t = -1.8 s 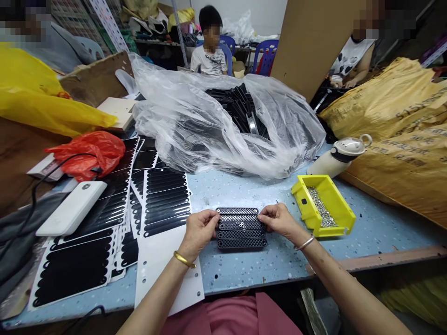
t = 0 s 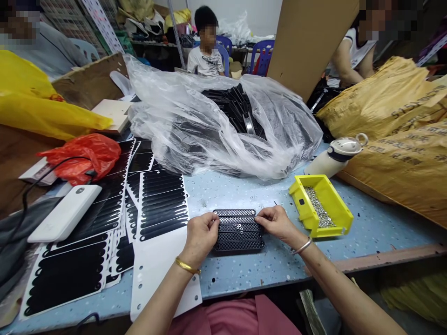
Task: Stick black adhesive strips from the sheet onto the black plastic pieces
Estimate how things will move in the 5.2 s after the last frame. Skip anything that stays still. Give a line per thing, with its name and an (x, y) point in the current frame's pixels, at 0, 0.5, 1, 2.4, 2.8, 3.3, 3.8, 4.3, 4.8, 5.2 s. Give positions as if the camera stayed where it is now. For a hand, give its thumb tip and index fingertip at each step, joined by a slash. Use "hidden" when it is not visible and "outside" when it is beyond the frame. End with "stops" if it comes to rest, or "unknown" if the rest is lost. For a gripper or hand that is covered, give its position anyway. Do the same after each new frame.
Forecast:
left hand: (218, 220)/(222, 224) (220, 217)/(215, 226) (219, 219)/(212, 224) (230, 228)/(235, 220) (212, 229)/(212, 228) (223, 230)/(228, 223) (227, 227)/(229, 229) (228, 247)/(218, 255) (227, 245)/(221, 252) (212, 240)/(212, 243)
right hand: (256, 219)/(257, 225) (256, 219)/(257, 226) (252, 217)/(256, 226) (252, 228)/(246, 229) (261, 223)/(260, 229) (245, 225)/(242, 227) (247, 222)/(246, 227) (260, 224)/(259, 229) (259, 221)/(257, 226) (259, 219)/(255, 225)

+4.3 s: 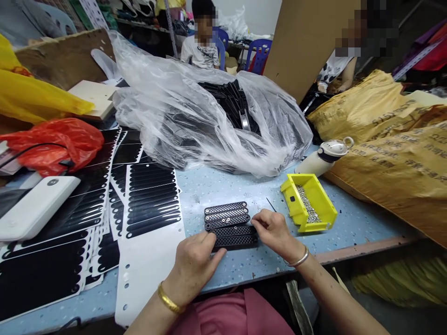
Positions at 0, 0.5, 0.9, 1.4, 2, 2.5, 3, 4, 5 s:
left hand: (222, 243)/(212, 251) (222, 241)/(215, 248) (205, 236)/(206, 239) (211, 225)/(212, 219) (206, 224)/(205, 226) (216, 222)/(218, 219) (217, 221)/(221, 225) (215, 223)/(204, 233) (214, 226)/(204, 228)
right hand: (254, 219)/(252, 225) (253, 217)/(251, 221) (253, 215)/(249, 220) (251, 217)/(246, 220) (249, 214)/(250, 222) (245, 216)/(250, 220) stops

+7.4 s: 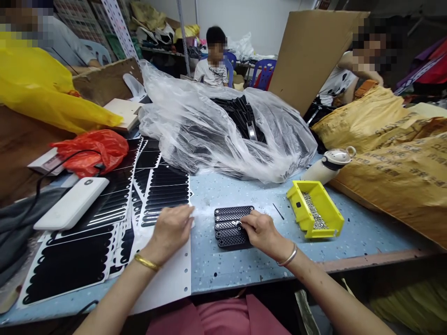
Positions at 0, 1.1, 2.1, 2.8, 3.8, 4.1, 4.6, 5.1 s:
left hand: (192, 217)/(196, 210) (222, 236)/(224, 233) (215, 233)/(210, 248) (218, 235)/(217, 243) (218, 235)/(216, 245) (218, 236)/(216, 245) (217, 235)/(216, 247) (221, 232)/(216, 245)
right hand: (245, 223)/(239, 224) (241, 222)/(237, 224) (262, 224)/(261, 229) (258, 226)/(259, 232) (256, 229)/(259, 231) stops

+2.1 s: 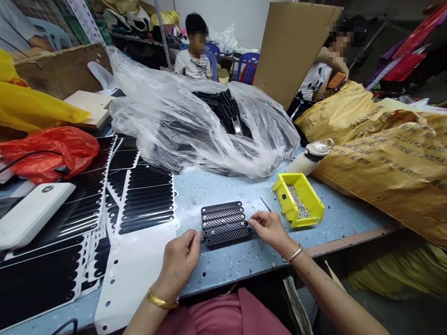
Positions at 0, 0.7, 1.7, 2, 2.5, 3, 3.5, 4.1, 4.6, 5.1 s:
left hand: (201, 234)/(197, 248) (205, 235)/(204, 243) (205, 235)/(203, 245) (205, 236)/(203, 245) (203, 234)/(203, 247) (208, 231)/(203, 245) (208, 227)/(202, 244) (211, 230)/(203, 238) stops

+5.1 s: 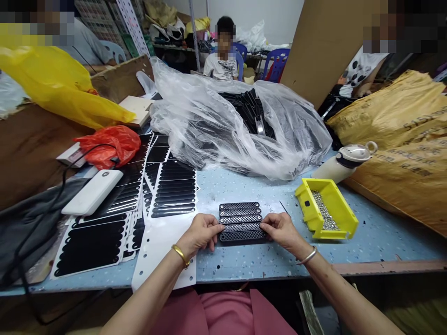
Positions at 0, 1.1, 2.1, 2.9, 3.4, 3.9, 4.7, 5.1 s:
left hand: (228, 226)/(220, 232) (228, 229)/(218, 230) (223, 227)/(224, 232) (224, 225)/(220, 235) (223, 226)/(219, 233) (239, 219)/(240, 224) (228, 239)/(230, 235) (226, 237)/(221, 244)
right hand: (261, 225)/(262, 229) (260, 225)/(262, 229) (261, 225)/(262, 230) (261, 225)/(263, 229) (261, 224)/(263, 230) (251, 227)/(247, 229) (256, 235)/(254, 233) (257, 231)/(262, 230)

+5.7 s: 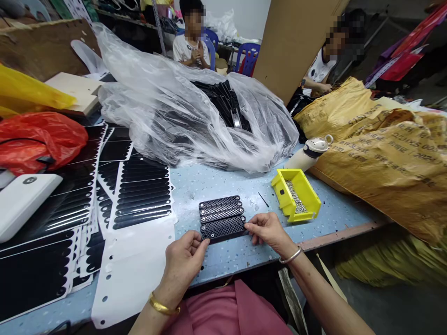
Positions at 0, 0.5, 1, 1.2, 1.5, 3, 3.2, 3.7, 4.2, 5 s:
left hand: (208, 240)/(203, 245) (208, 239)/(203, 245) (208, 239)/(203, 246) (208, 239)/(202, 246) (208, 239)/(203, 246) (211, 232)/(203, 241) (213, 232)/(203, 238) (206, 240)/(199, 230) (206, 238)/(203, 227) (86, 291)/(78, 288)
right hand: (243, 225)/(248, 230) (242, 226)/(249, 229) (244, 226)/(248, 225) (244, 224)/(248, 224) (244, 222)/(248, 226) (243, 224)/(247, 227) (244, 224)/(247, 227) (247, 218)/(246, 221) (247, 215)/(242, 215) (207, 278)/(193, 281)

